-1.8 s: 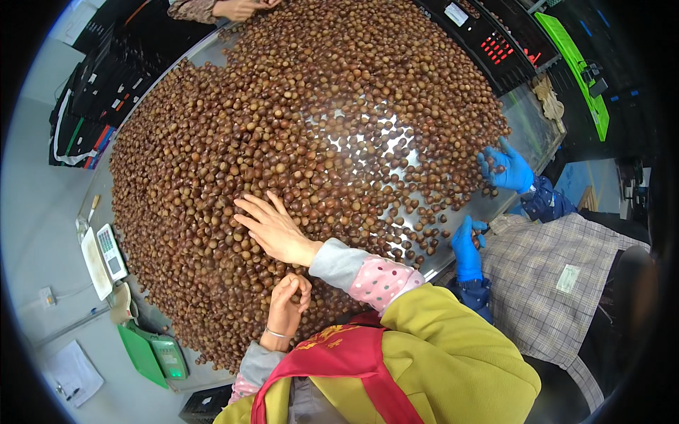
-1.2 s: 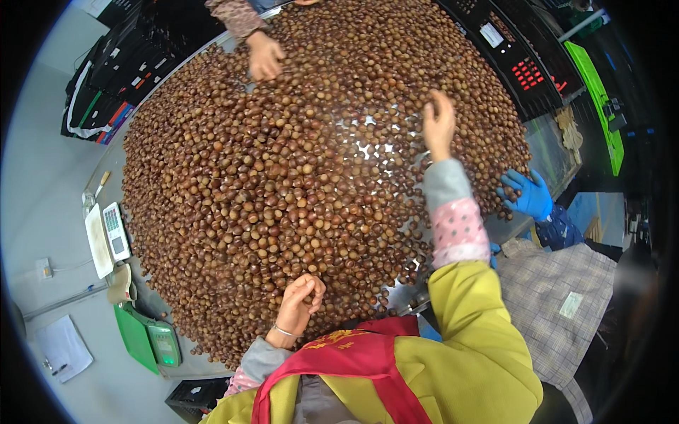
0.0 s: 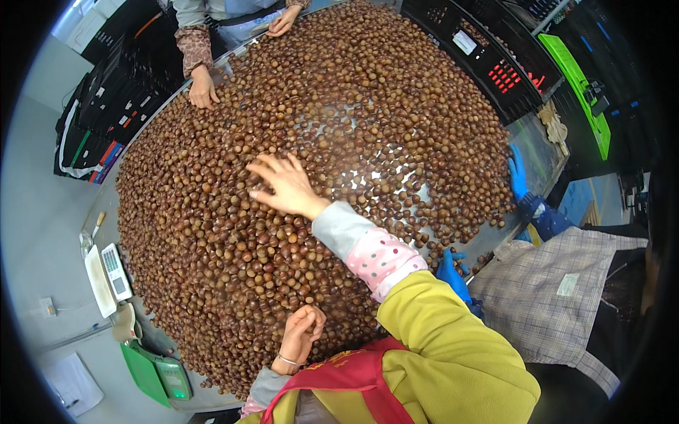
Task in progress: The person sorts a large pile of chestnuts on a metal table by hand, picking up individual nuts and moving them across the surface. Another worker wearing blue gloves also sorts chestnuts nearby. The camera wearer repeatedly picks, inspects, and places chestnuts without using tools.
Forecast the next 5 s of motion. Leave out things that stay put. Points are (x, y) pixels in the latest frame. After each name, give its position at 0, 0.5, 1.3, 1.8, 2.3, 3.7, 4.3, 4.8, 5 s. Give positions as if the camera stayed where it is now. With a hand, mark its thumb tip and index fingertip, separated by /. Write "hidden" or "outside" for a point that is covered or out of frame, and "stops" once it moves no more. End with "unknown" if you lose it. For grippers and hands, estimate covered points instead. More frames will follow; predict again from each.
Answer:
handful of brown chestnuts: hidden hidden hidden (317, 374) (317, 376) (314, 374) (318, 354) (341, 333) (350, 325)
left hand: (311, 311)/(316, 321) (314, 323)/(316, 332) (311, 349)/(314, 355) (314, 359)/(318, 365) (314, 361)/(317, 366) (307, 360)/(313, 365) (315, 366)/(319, 361) (242, 247)/(232, 234) (243, 225)/(236, 213)
right hand: (252, 194)/(251, 164) (255, 230)/(252, 196) (354, 304)/(352, 296) (385, 298)/(385, 294) (384, 299)/(384, 296) (368, 268)/(359, 255) (312, 319)/(311, 334) (327, 319)/(322, 328) (336, 309)/(330, 314)

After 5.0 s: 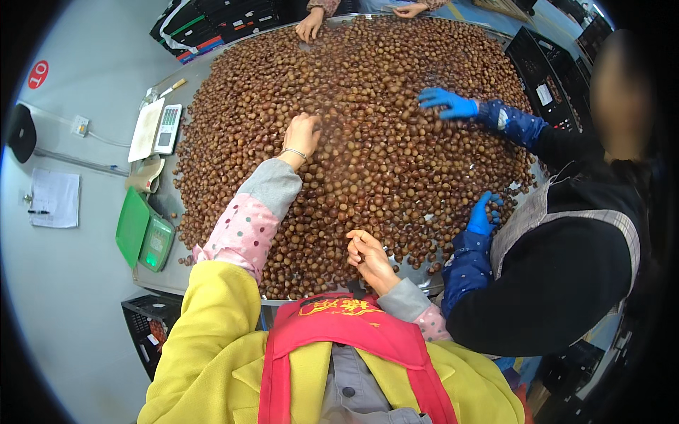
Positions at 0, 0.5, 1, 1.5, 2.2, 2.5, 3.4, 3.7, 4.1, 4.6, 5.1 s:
handful of brown chestnuts: (359, 255) (363, 234) (357, 235) (361, 247) (351, 235) (346, 228) hidden hidden hidden hidden hidden
dark brown chestnut: (317, 126) (324, 167) (336, 195) (346, 224) (340, 229) (337, 212) hidden hidden hidden hidden hidden
left hand: (317, 131)/(317, 120) (328, 175)/(329, 161) (339, 205)/(338, 186) (342, 240)/(343, 221) (336, 233)/(340, 222) (334, 217)/(337, 205) (315, 169)/(319, 161) (282, 130)/(285, 125) (273, 67)/(275, 61) (303, 82)/(299, 69) (370, 100)/(368, 81)
right hand: (355, 235)/(347, 237) (360, 216)/(353, 216) (359, 212)/(345, 213) (356, 226)/(346, 229) (346, 231)/(334, 228) (341, 214)/(331, 210) (356, 135)/(361, 145) (357, 141)/(363, 151) (360, 143)/(366, 154) stops

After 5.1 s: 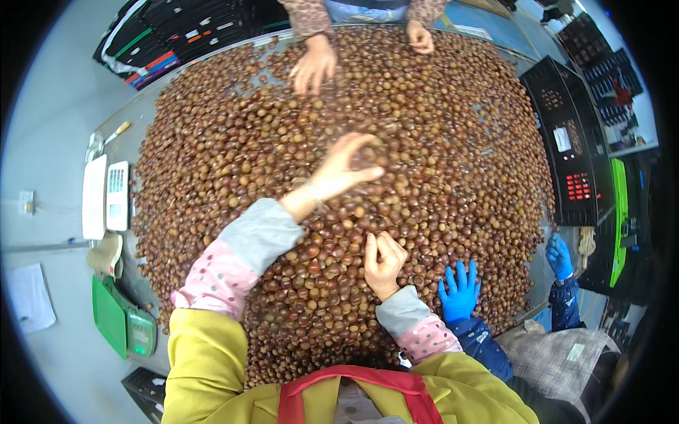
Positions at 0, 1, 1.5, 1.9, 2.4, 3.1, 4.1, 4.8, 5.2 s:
handful of brown chestnuts: hidden hidden hidden hidden hidden (358, 150) (327, 238) (265, 237) (274, 231)
glossy brown chestnut: hidden hidden hidden hidden (317, 120) (349, 129) (326, 210) hidden hidden
left hand: (380, 174)/(373, 136) (374, 227)/(375, 205) (377, 232)/(377, 207) (378, 229)/(379, 206) (381, 228)/(377, 204) (338, 200)/(345, 201) (267, 166)/(267, 162) (237, 173)/(239, 169) (238, 136)/(247, 124)
right hand: (371, 235)/(376, 251) (428, 76)/(426, 71) (420, 79)/(422, 71) (444, 98)/(435, 99) (327, 121)/(323, 111) (354, 124)/(347, 115) (322, 214)/(321, 236) (257, 213)/(255, 227) (274, 203)/(262, 217)

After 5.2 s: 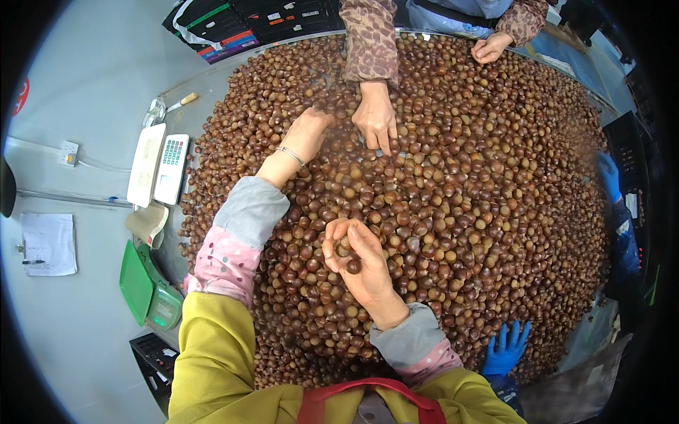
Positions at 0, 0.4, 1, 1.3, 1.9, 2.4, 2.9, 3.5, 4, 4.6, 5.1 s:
handful of brown chestnuts: (348, 257) (348, 253) (358, 256) (345, 264) (336, 270) (330, 286) (328, 283) (325, 282) (321, 283) (378, 296) (326, 377)
left hand: (319, 134)/(331, 123) (330, 147)/(336, 130) (274, 91)/(275, 83) (309, 117)/(307, 99) (386, 209)/(397, 178) (416, 228)/(440, 199) (240, 139)/(233, 126) (281, 166)/(275, 142) (326, 174)/(321, 144) (320, 230)/(344, 208) (232, 309)/(242, 304)
right hand: (355, 225)/(338, 237) (361, 221)/(334, 225) (366, 230)/(351, 229) (340, 246)/(332, 245) (318, 270)/(315, 268) (309, 303)/(304, 302) (308, 302)/(299, 295) (306, 302)/(297, 291) (300, 304)/(296, 298) (361, 272)/(354, 270) (331, 362)/(323, 367)

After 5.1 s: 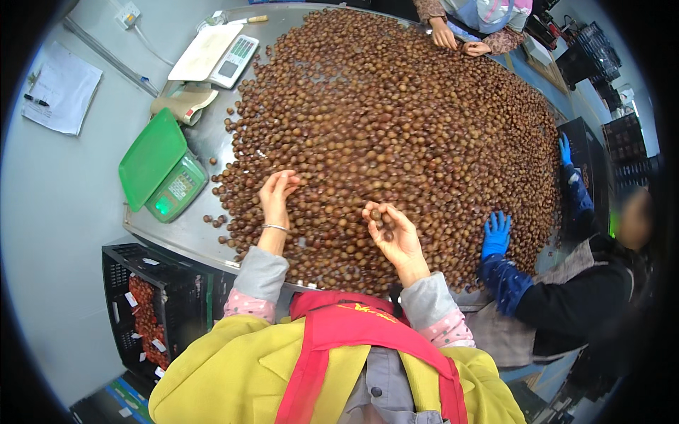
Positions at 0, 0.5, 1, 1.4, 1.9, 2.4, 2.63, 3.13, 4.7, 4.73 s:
handful of brown chestnuts: (383, 223) (326, 251) (325, 230) (333, 224) (327, 231) (325, 240) (321, 249) (330, 254) (352, 237) (352, 236)
small brown chestnut: hidden hidden hidden hidden (283, 90) (275, 138) (276, 150) hidden hidden hidden
left hand: (284, 171)/(291, 171) (232, 127)/(237, 125) (256, 82)/(259, 77) (279, 82)/(282, 75) (283, 93)/(282, 88) (277, 147)/(278, 133) (275, 160)/(276, 145) (276, 176)/(276, 187) (275, 151)/(278, 144) (255, 136)/(258, 131)
right hand: (390, 204)/(383, 210) (336, 222)/(325, 240) (339, 207)/(327, 218) (345, 205)/(332, 208) (337, 208)/(324, 213) (337, 219)/(322, 223) (330, 226)/(317, 233) (336, 231)/(324, 236) (370, 220)/(356, 224) (369, 220)/(356, 227)

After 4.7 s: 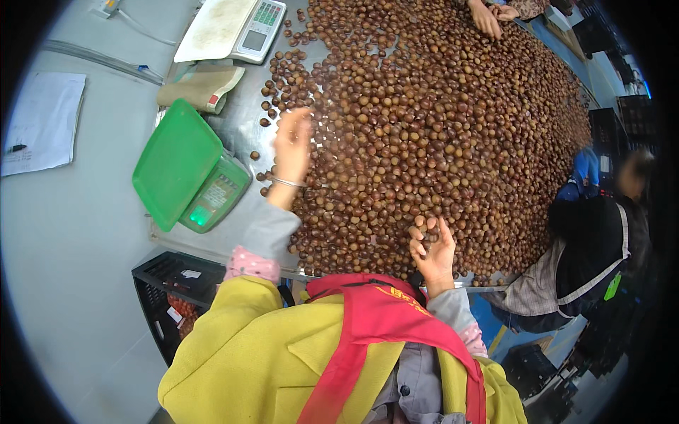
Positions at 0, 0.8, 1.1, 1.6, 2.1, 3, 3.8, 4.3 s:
handful of brown chestnuts: (428, 234) (405, 244) (406, 231) (415, 227) (418, 234) (415, 231) stops
left hand: (308, 124)/(310, 117) (271, 83)/(272, 78) (291, 66)/(295, 62) (419, 209)/(425, 196) (373, 122)/(385, 110) (418, 137)/(426, 123) (365, 53)/(367, 41) (359, 133)/(362, 114)
right hand: (444, 217)/(432, 225) (413, 219)/(403, 233) (421, 210)/(405, 215) (432, 209)/(418, 207) (432, 217)/(419, 216) (421, 216)/(410, 219) stops

